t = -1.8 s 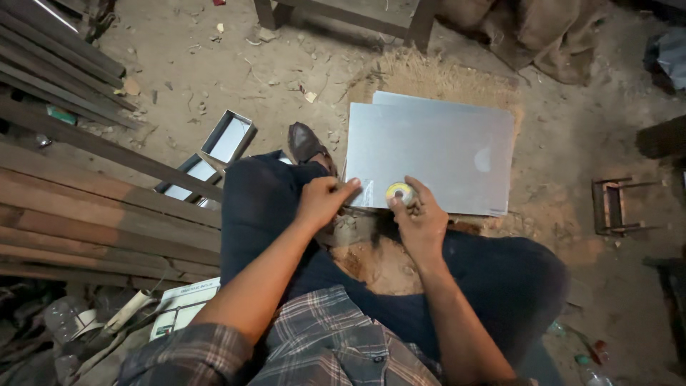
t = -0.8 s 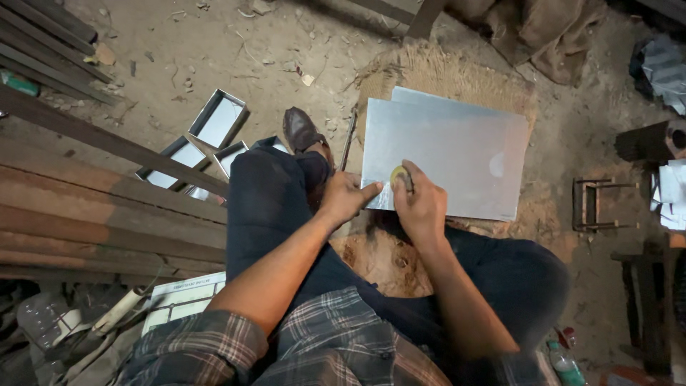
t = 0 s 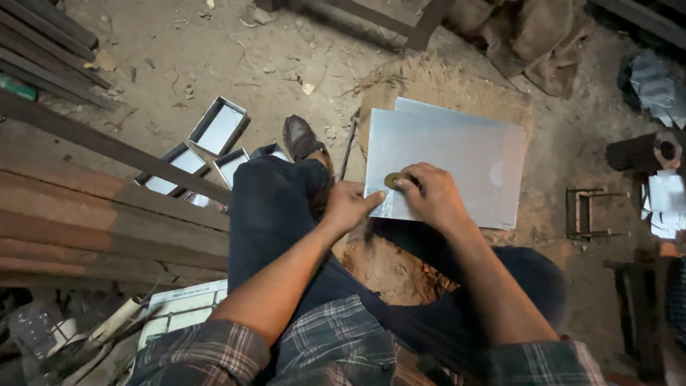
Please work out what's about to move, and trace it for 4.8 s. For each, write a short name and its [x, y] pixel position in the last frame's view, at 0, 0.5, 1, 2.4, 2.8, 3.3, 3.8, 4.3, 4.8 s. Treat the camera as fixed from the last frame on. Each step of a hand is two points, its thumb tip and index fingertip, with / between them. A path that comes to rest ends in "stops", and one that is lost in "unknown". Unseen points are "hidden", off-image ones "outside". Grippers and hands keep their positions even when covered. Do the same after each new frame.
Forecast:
large grey metal sheet: [445, 168] [445, 167] [445, 169] [440, 172] [442, 173] [440, 176] [441, 180] [455, 157] [453, 155]
small square metal template: [381, 204] [381, 204] [380, 204] [370, 205] [378, 205] [375, 204] [383, 223] [391, 225] [373, 186]
small round yellow tape measure: [398, 181] [389, 181] [390, 184] [365, 181] [423, 193] [406, 239] [433, 228] [480, 218] [475, 215]
left hand: [384, 195]/[377, 201] [383, 195]/[377, 199] [382, 195]/[376, 199] [377, 196]/[365, 205] [381, 196]/[372, 202] [374, 192]/[369, 203] [379, 220]/[374, 231] [385, 220]/[387, 225] [370, 187]/[364, 191]
right hand: [400, 181]/[401, 177] [389, 182]/[386, 179] [390, 185]/[388, 180] [371, 186]/[369, 183] [427, 195]/[426, 190] [405, 241]/[409, 240] [438, 227]/[424, 224] [481, 216]/[475, 217] [479, 214]/[472, 216]

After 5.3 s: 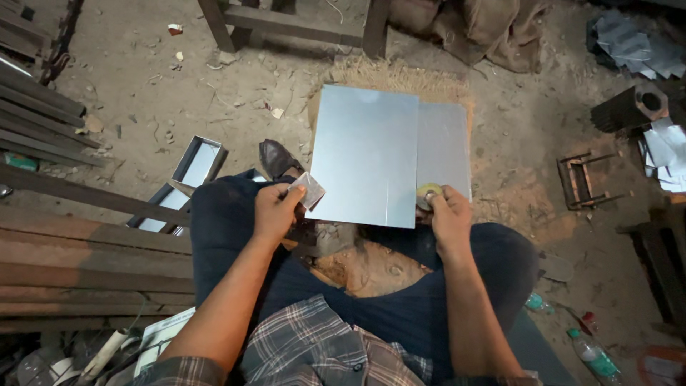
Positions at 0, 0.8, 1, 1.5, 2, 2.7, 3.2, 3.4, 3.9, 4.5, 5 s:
small square metal template: [308, 191] [317, 197] [326, 206] [325, 203] [331, 204] [330, 204] [331, 204] [331, 204] [329, 203] [331, 207] [335, 207]
small round yellow tape measure: [430, 196] [422, 195] [419, 193] [414, 194] [413, 192] [413, 193] [414, 192] [414, 192] [416, 192] [361, 201] [355, 209]
left hand: [301, 187]/[302, 202] [315, 194]/[310, 200] [318, 201]/[313, 200] [318, 197]/[315, 197] [324, 200]/[319, 201] [324, 220]/[318, 207] [325, 220]/[320, 207] [324, 219]/[320, 207] [328, 220]/[312, 210] [337, 204]/[323, 215] [341, 205]/[329, 212]
right hand: [430, 194]/[422, 196] [422, 193]/[415, 189] [420, 191]/[414, 191] [416, 191]/[412, 193] [415, 191]/[409, 190] [415, 191]/[410, 188] [415, 191]/[411, 190] [415, 191]/[411, 191] [419, 192]/[415, 190] [357, 200]/[364, 204] [349, 203]/[358, 205]

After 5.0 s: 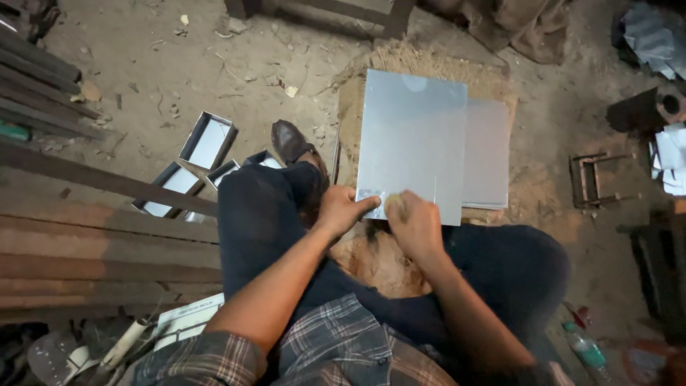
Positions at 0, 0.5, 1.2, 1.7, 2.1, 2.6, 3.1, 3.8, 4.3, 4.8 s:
small square metal template: [370, 203] [368, 202] [369, 205] [365, 204] [361, 202] stops
small round yellow tape measure: [396, 207] [392, 210] [394, 220] [386, 248] [391, 185] [349, 181] [349, 175] [349, 176] [348, 172] [358, 175]
right hand: [390, 201]/[398, 203] [387, 205]/[394, 205] [389, 211]/[395, 212] [381, 250]/[385, 241] [390, 188]/[396, 182] [351, 185]/[354, 177] [353, 181]/[354, 176] [351, 182]/[352, 176] [353, 179]/[352, 173] [358, 181]/[361, 176]

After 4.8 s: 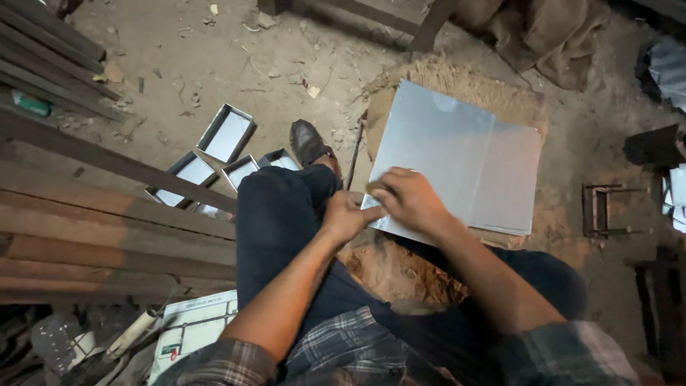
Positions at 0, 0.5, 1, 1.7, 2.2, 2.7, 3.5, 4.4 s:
large grey metal sheet: [429, 164] [428, 165] [428, 166] [429, 167] [440, 174] [456, 168] stops
small square metal template: [373, 210] [373, 209] [375, 212] [375, 215] [392, 236] [341, 180] [393, 148] [364, 179]
small round yellow tape measure: [376, 188] [386, 190] [406, 201] [405, 259] [479, 233] [500, 234] [466, 238] [484, 223]
left hand: [382, 210]/[377, 213] [384, 211]/[379, 209] [385, 212]/[378, 211] [383, 210]/[377, 218] [389, 235]/[383, 243] [342, 182]/[343, 194] [398, 150]/[382, 139] [364, 179]/[361, 191]
right hand: [376, 195]/[379, 189] [389, 196]/[388, 191] [403, 200]/[406, 208] [403, 252]/[399, 255] [488, 234]/[470, 229] [509, 237]/[499, 226] [472, 240]/[461, 236] [484, 223]/[488, 221]

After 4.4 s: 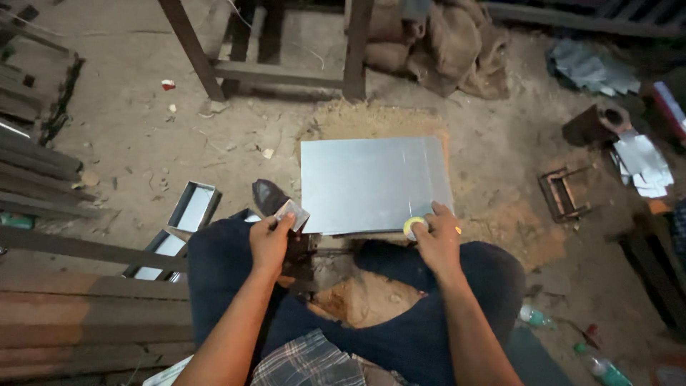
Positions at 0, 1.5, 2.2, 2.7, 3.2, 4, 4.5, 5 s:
large grey metal sheet: [375, 184] [363, 189] stops
small square metal template: [292, 216] [315, 227] [315, 226] [313, 228] [312, 226] stops
left hand: [291, 215]/[292, 228] [305, 225]/[302, 222] [306, 224]/[301, 222] [313, 246]/[298, 226] [313, 242]/[300, 227] [312, 239]/[298, 225] [311, 237]/[295, 222] [309, 233]/[294, 221]

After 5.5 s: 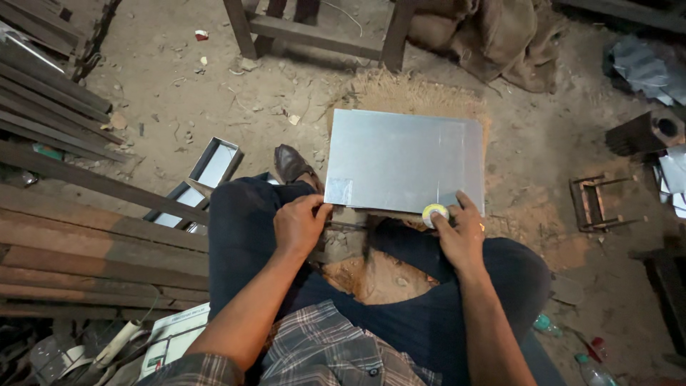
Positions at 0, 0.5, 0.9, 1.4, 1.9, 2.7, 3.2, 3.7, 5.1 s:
small square metal template: [339, 191] [339, 191] [338, 198] [338, 204] [342, 208] [341, 205] [338, 205] [336, 200] [337, 199]
small round yellow tape measure: [435, 216] [448, 209] [444, 211] [416, 212] [365, 192] [363, 188] [372, 237] [365, 241] [366, 241]
left hand: [330, 203]/[323, 199] [317, 179]/[316, 201] [341, 190]/[335, 197] [339, 195]/[331, 207] [344, 199]/[337, 209] [341, 195]/[341, 203] [339, 195]/[331, 212] [337, 216]/[319, 210] [342, 216]/[331, 183]
right hand: [436, 214]/[442, 211] [450, 210]/[456, 204] [443, 211]/[449, 204] [415, 212]/[422, 208] [365, 190]/[374, 195] [359, 187]/[369, 193] [368, 236]/[375, 241] [360, 242]/[367, 241] [362, 242]/[366, 242]

